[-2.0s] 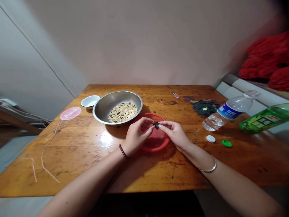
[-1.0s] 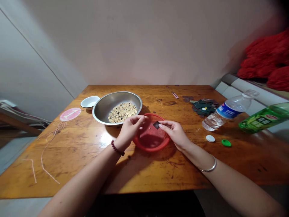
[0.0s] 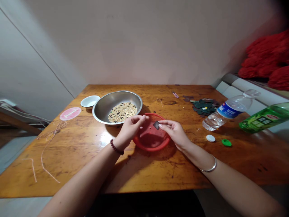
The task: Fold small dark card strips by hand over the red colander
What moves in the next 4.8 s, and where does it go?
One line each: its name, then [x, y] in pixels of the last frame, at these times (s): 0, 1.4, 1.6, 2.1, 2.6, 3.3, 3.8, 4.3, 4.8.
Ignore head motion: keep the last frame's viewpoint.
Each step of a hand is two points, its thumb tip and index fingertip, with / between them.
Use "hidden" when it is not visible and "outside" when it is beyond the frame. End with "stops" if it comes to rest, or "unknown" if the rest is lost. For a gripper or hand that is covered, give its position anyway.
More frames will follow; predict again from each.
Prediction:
small dark folded card piece: [156, 125] [155, 127] [155, 126] [155, 127] [155, 128] [154, 126] [148, 123] [156, 126] [157, 126]
left hand: [148, 117]/[150, 120] [155, 129]/[154, 124] [155, 128]/[153, 124] [156, 129]/[154, 126] [156, 129]/[154, 127] [154, 127]/[155, 125] [148, 125]/[153, 120] [150, 132]/[157, 128] [150, 131]/[157, 127]
right hand: [158, 125]/[156, 123] [157, 126]/[156, 125] [158, 128]/[157, 123] [157, 130]/[156, 128] [156, 130]/[155, 129] [157, 129]/[156, 128] [158, 129]/[157, 128] stops

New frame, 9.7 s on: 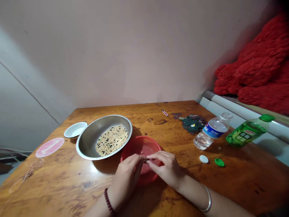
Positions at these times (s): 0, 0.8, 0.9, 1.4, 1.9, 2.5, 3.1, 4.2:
small dark folded card piece: [146, 160] [147, 161] [147, 163] [147, 162] [148, 162] [147, 162] [146, 160] [151, 167]
left hand: [144, 163]/[148, 161] [144, 165]/[148, 163] [144, 165]/[148, 163] [145, 164]/[148, 162] [145, 164]/[149, 161] [144, 163]/[147, 160] [142, 162]/[146, 160] [146, 170]/[151, 166]
right hand: [149, 161]/[147, 159] [152, 163]/[150, 164] [152, 163]/[150, 165] [152, 161]/[151, 161] [152, 161]/[151, 160] [151, 163]/[150, 164] [153, 158]/[151, 159] [155, 168]/[153, 168]

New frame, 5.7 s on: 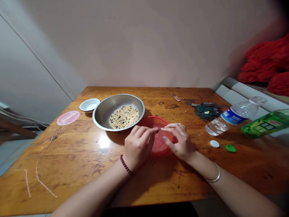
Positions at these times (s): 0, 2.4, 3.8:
clear water bottle with blue label: [233, 116] hidden [252, 108]
left hand: [153, 134]/[157, 130] [162, 147]/[165, 140] [163, 148]/[166, 141]

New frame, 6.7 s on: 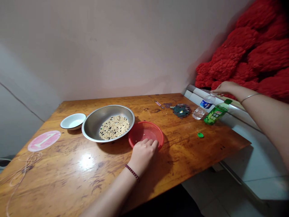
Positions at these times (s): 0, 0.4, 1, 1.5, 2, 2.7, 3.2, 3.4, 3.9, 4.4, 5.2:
white bottle cap: hidden hidden hidden [213, 92] [205, 91] [209, 92] [208, 92] [207, 92] [210, 92] [212, 92] [215, 94]

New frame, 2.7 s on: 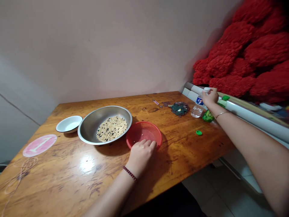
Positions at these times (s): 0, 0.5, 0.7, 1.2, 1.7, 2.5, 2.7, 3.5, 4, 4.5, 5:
white bottle cap: [207, 89] [205, 89] [204, 89] [208, 89] [210, 90] [213, 91] stops
flat dark card strip: hidden hidden hidden hidden hidden hidden hidden hidden [175, 117] [164, 118] [164, 118]

